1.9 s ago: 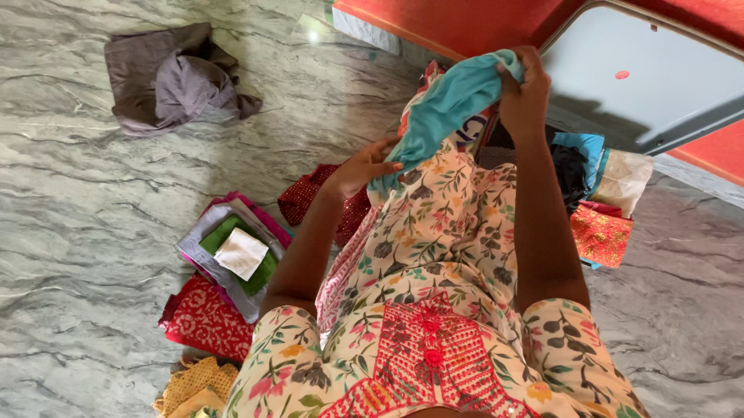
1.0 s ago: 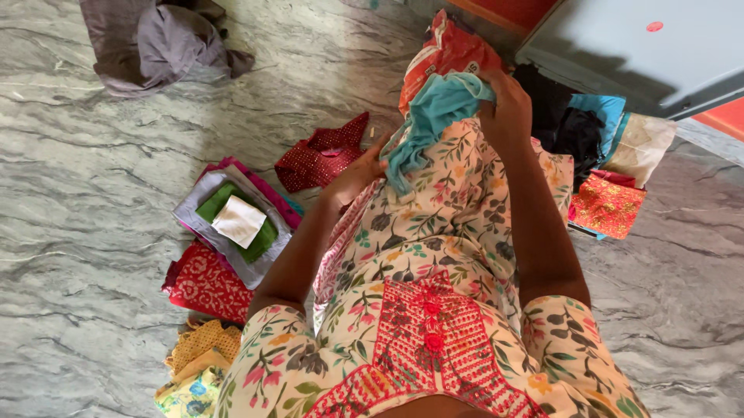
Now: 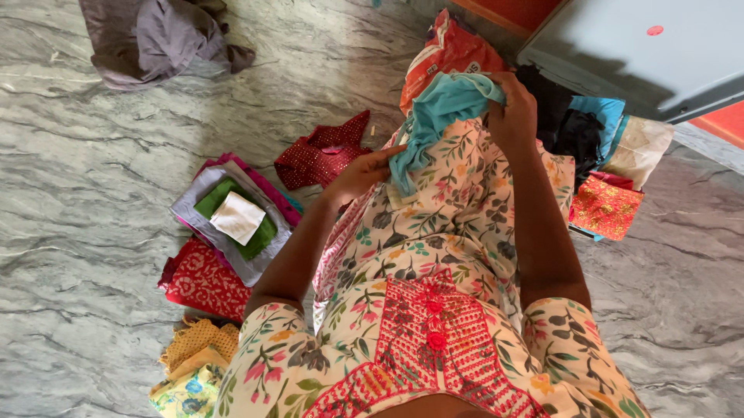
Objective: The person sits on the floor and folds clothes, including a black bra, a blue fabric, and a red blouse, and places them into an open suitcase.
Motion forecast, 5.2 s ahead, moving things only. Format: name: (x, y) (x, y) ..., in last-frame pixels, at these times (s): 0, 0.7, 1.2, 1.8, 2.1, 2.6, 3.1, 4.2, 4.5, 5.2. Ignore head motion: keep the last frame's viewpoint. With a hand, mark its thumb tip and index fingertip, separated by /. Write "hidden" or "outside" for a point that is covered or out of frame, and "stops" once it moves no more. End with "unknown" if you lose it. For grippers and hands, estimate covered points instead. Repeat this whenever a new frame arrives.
turquoise cloth: (437, 116) (415, 127) (412, 156) (588, 166) (669, 188) (649, 157) (635, 173) stops
dark red sequined blouse: (325, 156) (325, 156) (325, 156) (325, 156) (325, 156) (325, 156) (325, 156) (325, 156) (339, 155) (390, 2)
left hand: (393, 172)/(406, 147) (401, 170)/(409, 157) (387, 166)/(395, 167) (505, 192)/(508, 180) (518, 197)/(526, 180) (510, 190)/(515, 181) (509, 191)/(514, 183) (362, 179)/(340, 152) (379, 178)/(358, 161) (382, 36)/(386, 19)
right hand: (494, 99)/(490, 78) (445, 142)/(437, 124) (389, 224)/(401, 191) (501, 199)/(530, 163) (593, 212)/(624, 192) (549, 193)/(584, 169) (518, 200)/(543, 188) (404, 176)/(410, 158) (406, 170)/(411, 157) (454, 132)/(460, 119)

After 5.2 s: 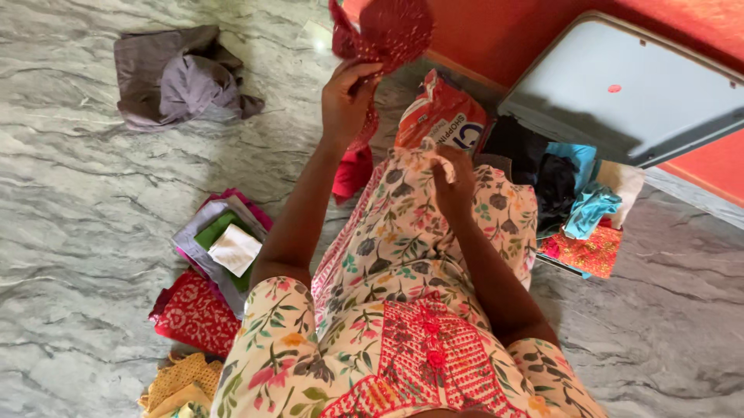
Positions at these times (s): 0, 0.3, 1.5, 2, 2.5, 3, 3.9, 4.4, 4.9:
dark red sequined blouse: (374, 58) (512, 104) (471, 188) (471, 189) (481, 187) (486, 192) (655, 165) (597, 218) (696, 317)
left hand: (374, 86)/(377, 73) (461, 195)/(449, 167) (373, 165)/(365, 150) (369, 176)/(350, 153) (379, 146)/(376, 133) (374, 138)/(370, 135) (406, 3)/outside (476, 45)/(494, 47) (579, 223)/(600, 228)
right hand: (437, 165)/(442, 155) (577, 197)/(563, 163) (551, 232)/(549, 221) (582, 221)/(579, 212) (596, 226)/(590, 221) (596, 221)/(594, 213) outside outside (575, 212)/(584, 207)

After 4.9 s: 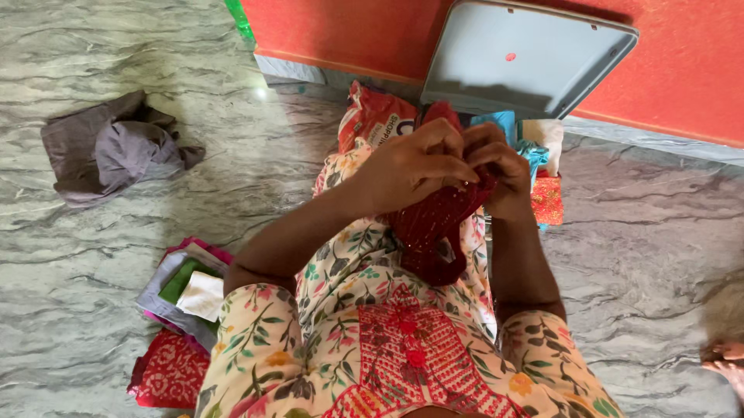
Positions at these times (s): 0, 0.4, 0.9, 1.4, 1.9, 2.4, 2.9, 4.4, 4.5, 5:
dark red sequined blouse: (439, 211) (429, 192) (433, 193) (424, 194) (428, 198) (419, 194) (419, 220) (461, 173) (468, 175) (448, 137)
left hand: (459, 182)/(472, 180) (441, 211)/(452, 214) (434, 229)/(448, 227) (437, 223)/(451, 223) (414, 237)/(427, 237) (422, 231)/(436, 230) (424, 221)/(433, 210) (422, 219)/(418, 181) (414, 215)/(412, 184) (341, 139)/(344, 126)
right hand: (461, 174)/(467, 168) (465, 193)/(459, 182) (482, 179)/(466, 180) (455, 205)/(452, 202) (464, 231)/(452, 220) (449, 233)/(441, 218) (446, 227)/(444, 194) (530, 129)/(521, 120) (543, 131)/(534, 118) (544, 64)/(558, 55)

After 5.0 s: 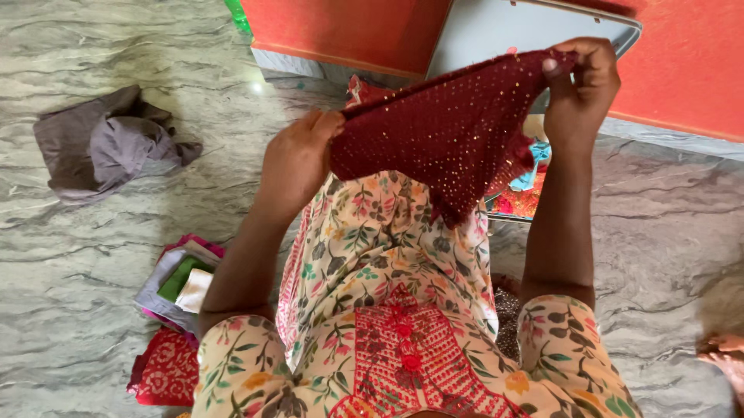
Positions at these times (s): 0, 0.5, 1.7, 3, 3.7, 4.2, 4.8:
dark red sequined blouse: (448, 134) (475, 105) (517, 95) (398, 170) (388, 172) stops
left hand: (338, 135)/(341, 122) (498, 173)/(517, 104) (360, 134)/(369, 115) (314, 161)/(318, 149) (332, 225)/(310, 194) (324, 212)/(306, 188) (309, 174)/(309, 165)
right hand: (547, 58)/(562, 50) (512, 27)/(521, 28) (475, 78)/(478, 78) (417, 140)/(420, 138) (410, 143)/(414, 141) stops

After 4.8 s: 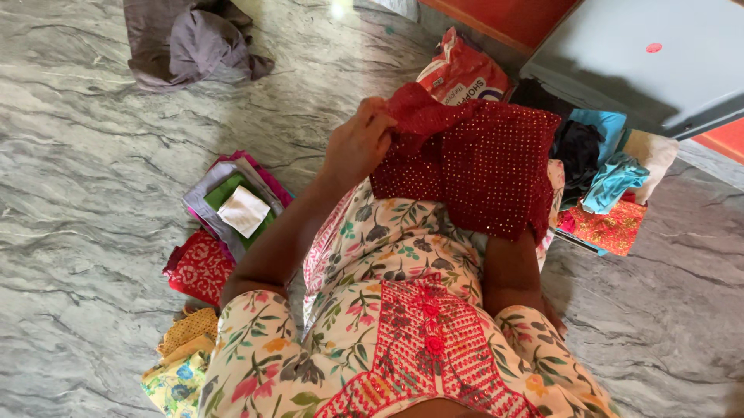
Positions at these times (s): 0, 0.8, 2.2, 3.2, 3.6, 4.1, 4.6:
dark red sequined blouse: (465, 159) (467, 162) (478, 179) (602, 52) (566, 64) (562, 66) (543, 98)
left hand: (387, 136)/(391, 126) (400, 121)/(403, 115) (402, 187)/(376, 166) outside outside outside outside
right hand: (493, 125)/(498, 124) (497, 130)/(502, 128) (537, 120)/(541, 108) outside outside outside outside

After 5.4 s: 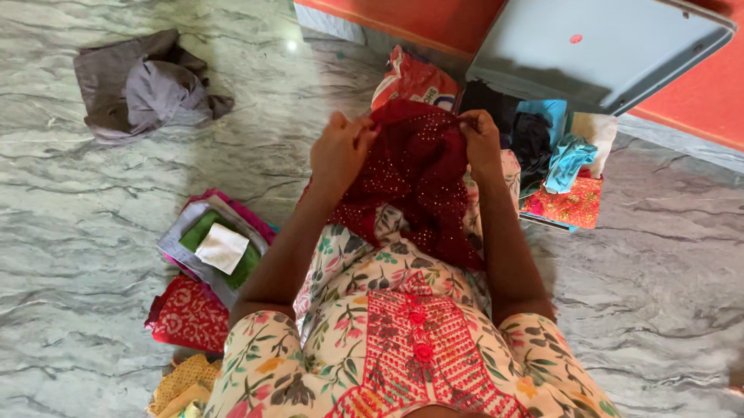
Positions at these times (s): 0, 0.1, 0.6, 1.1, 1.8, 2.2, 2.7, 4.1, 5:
dark red sequined blouse: (413, 180) (410, 184) (406, 189) (404, 187) (452, 44) (442, 114) (427, 110) (407, 172) (408, 172)
left hand: (373, 134)/(366, 124) (395, 170)/(388, 159) (396, 193)/(395, 185) (373, 176)/(375, 166) (253, 40)/outside (222, 73)/(240, 59) (324, 81)/(319, 55) (410, 179)/(399, 151) (410, 210)/(409, 178)
right hand: (462, 125)/(462, 118) (458, 131)/(458, 124) (449, 144)/(449, 137) (451, 144)/(452, 137) (612, 14)/outside (653, 62)/(653, 59) (526, 50)/(526, 61) (413, 176)/(420, 169) (419, 206)/(428, 179)

